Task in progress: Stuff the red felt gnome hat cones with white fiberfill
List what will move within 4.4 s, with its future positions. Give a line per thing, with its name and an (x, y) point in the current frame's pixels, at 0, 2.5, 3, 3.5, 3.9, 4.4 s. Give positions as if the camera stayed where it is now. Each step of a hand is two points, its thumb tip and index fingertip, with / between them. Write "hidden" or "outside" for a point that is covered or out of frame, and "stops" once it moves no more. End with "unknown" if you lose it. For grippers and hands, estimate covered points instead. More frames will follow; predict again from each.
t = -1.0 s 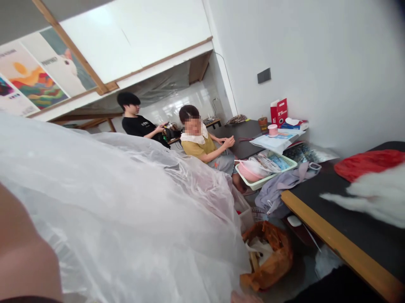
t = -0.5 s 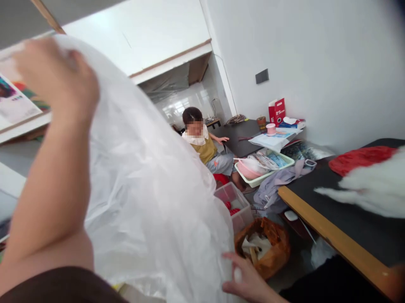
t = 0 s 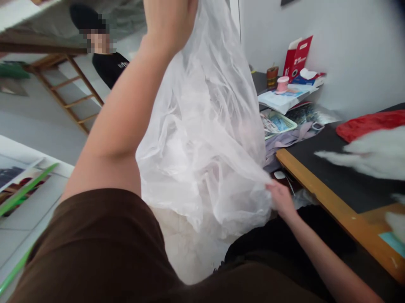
large translucent plastic bag: (202, 143) hidden hidden (199, 192) stops
right hand: (264, 185)/(261, 187) (315, 199)/(307, 197) (312, 196)/(303, 195) stops

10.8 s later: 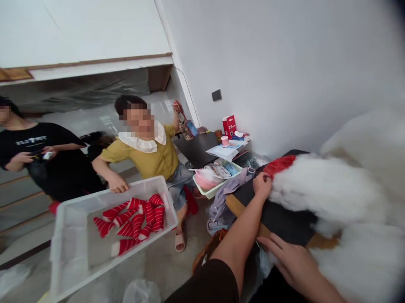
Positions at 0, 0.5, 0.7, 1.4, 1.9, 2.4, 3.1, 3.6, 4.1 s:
left hand: (269, 179)/(272, 178) (269, 179)/(272, 178) (269, 179)/(272, 178) (269, 178)/(272, 177) (268, 179)/(272, 177) (269, 178)/(271, 177) (263, 177)/(264, 172) unknown
right hand: (284, 261)/(258, 240) (281, 261)/(260, 242) (282, 260)/(259, 242) (282, 261)/(260, 241) (281, 261)/(260, 241) (280, 261)/(258, 240) (267, 270)/(258, 259) (274, 267)/(260, 257) (266, 296)/(252, 266)

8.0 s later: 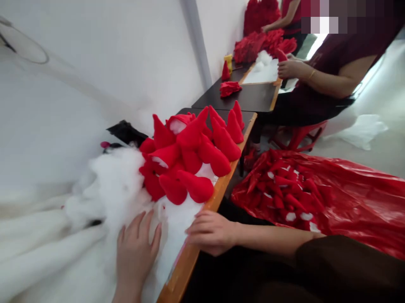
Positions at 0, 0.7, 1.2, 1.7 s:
stuffed red felt cone: (215, 158) (225, 189) hidden hidden
left hand: (159, 224)/(154, 210) (184, 219)/(183, 208) unknown
right hand: (199, 243)/(188, 239) (222, 183)/(220, 178) (336, 187)/(355, 189) (233, 152)/(244, 127)

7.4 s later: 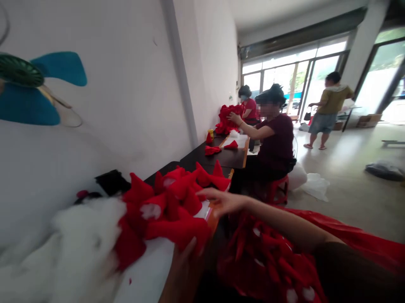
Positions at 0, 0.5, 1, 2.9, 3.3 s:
stuffed red felt cone: (185, 231) (249, 240) hidden hidden hidden
stuffed red felt cone: (130, 242) (130, 242) (130, 242) (130, 242) outside
stuffed red felt cone: (154, 210) (154, 210) (154, 210) (195, 246) (197, 250)
stuffed red felt cone: (219, 182) (219, 182) (219, 182) (231, 216) hidden
left hand: (194, 234)/(196, 228) (227, 258)/(215, 227) (191, 230)/(172, 225) (229, 249)/(223, 217) outside/(155, 286)
right hand: (214, 216)/(200, 192) (252, 254)/(238, 236) (245, 218)/(241, 205) (257, 227)/(253, 203) (214, 250)/(201, 217)

